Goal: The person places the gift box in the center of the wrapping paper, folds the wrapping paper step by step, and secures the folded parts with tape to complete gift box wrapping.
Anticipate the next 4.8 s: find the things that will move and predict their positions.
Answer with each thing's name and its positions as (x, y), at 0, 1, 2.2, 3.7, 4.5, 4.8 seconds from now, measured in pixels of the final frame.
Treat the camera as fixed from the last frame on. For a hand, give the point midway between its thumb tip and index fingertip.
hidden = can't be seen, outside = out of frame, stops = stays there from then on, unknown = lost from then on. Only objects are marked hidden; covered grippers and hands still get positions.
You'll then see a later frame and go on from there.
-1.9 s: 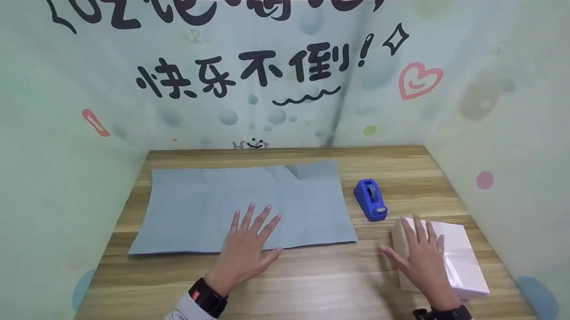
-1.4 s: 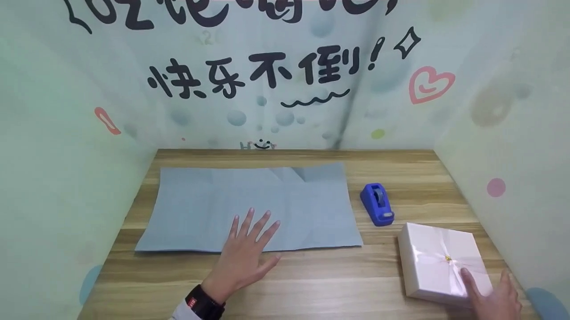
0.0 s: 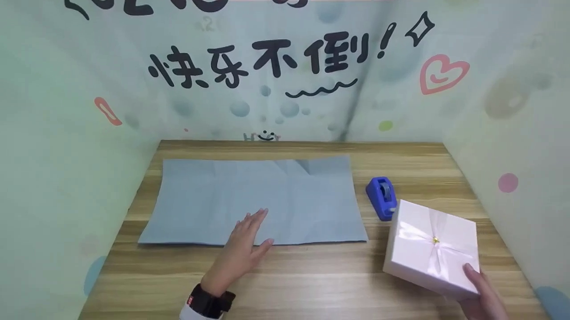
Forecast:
pale pink gift box with ribbon: hidden (332, 231) (260, 188) (262, 189) (300, 210) (312, 216)
blue wrapping paper sheet: (255, 201) (255, 201) (255, 201) (257, 202) (295, 224) (307, 230)
left hand: (270, 220) (297, 227) (230, 188) (234, 193) (268, 209) (285, 219)

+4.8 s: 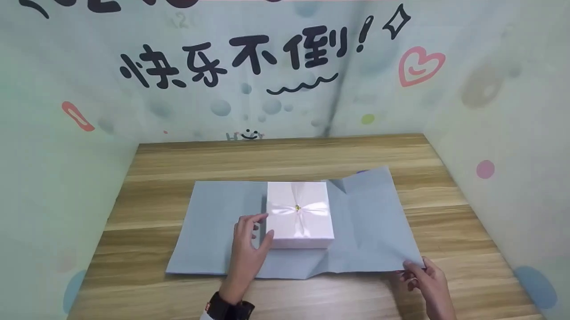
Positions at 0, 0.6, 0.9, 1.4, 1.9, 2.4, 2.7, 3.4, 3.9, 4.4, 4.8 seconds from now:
pale pink gift box with ribbon: (299, 213) (301, 215) (301, 215) (301, 215) (301, 215) (276, 206) (275, 207) (275, 210) stops
blue wrapping paper sheet: (294, 228) (297, 229) (291, 229) (265, 229) (263, 226) (263, 226) (263, 226) (263, 227) (264, 228) (264, 227) (265, 222)
left hand: (272, 218) (336, 270) (341, 272) (328, 275) (274, 217) (275, 204) (275, 202) (263, 205) (189, 244) (182, 233) (219, 210)
right hand: (402, 252) (404, 247) (384, 240) (334, 235) (296, 247) (297, 239) (308, 220) (294, 222) stops

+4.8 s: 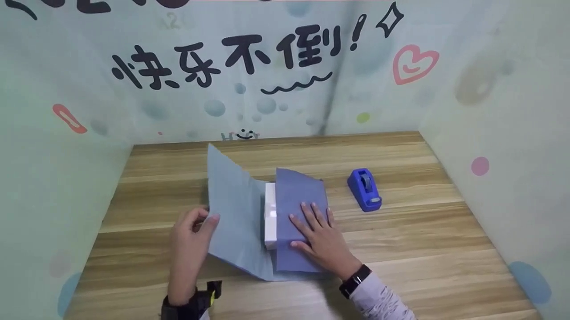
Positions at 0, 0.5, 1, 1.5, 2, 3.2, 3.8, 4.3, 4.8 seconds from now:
blue wrapping paper sheet: (260, 222) (291, 212) (295, 217) (296, 218) (301, 219) stops
left hand: (213, 212) (310, 215) (328, 220) (329, 233) (287, 208) (309, 216) (313, 222) stops
right hand: (290, 224) (298, 220) (314, 218) (324, 204) (327, 215) (329, 215) (367, 192) (370, 192) (374, 187)

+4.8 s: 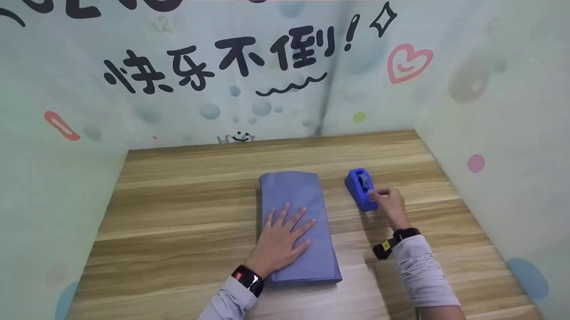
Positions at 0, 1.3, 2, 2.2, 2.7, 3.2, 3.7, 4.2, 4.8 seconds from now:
small piece of clear tape: hidden hidden hidden (376, 207) (379, 207) (358, 216) (326, 220) stops
right hand: (371, 187) (375, 195) (373, 204) (375, 203) (379, 204) (355, 211) (326, 214) stops

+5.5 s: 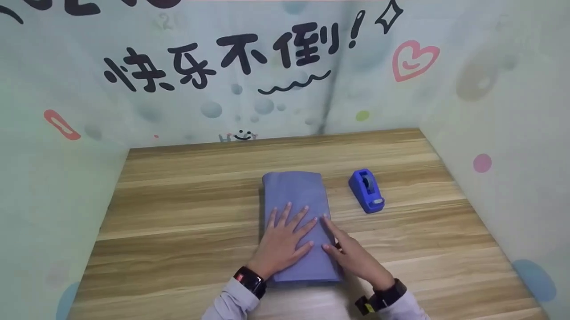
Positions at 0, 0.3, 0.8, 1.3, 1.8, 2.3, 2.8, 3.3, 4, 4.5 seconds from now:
blue wrapping paper sheet: (299, 225) (298, 217) (295, 212) stops
left hand: (314, 224) (310, 216) (311, 215) (311, 215) (313, 216) (314, 215) (314, 213) (314, 211) (310, 215) (312, 216)
right hand: (324, 223) (320, 216) (320, 210) (326, 214) (329, 229) (336, 246) (333, 243) (324, 242) (314, 242) (324, 242)

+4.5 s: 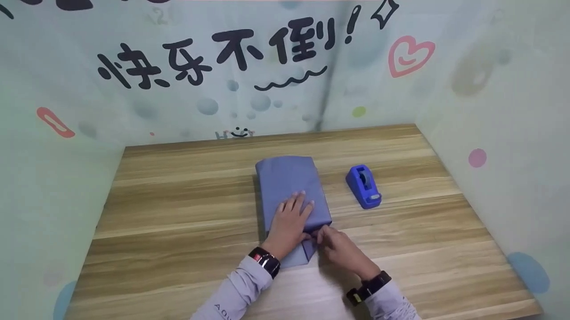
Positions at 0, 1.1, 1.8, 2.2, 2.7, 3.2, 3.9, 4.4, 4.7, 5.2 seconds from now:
left hand: (310, 212) (311, 211) (308, 202) (311, 213) (267, 216) (267, 227) (277, 238) (285, 240) (288, 247) (270, 226)
right hand: (321, 238) (325, 217) (300, 210) (298, 211) (293, 221) (292, 221) (295, 225) (295, 224) (294, 228) (297, 229)

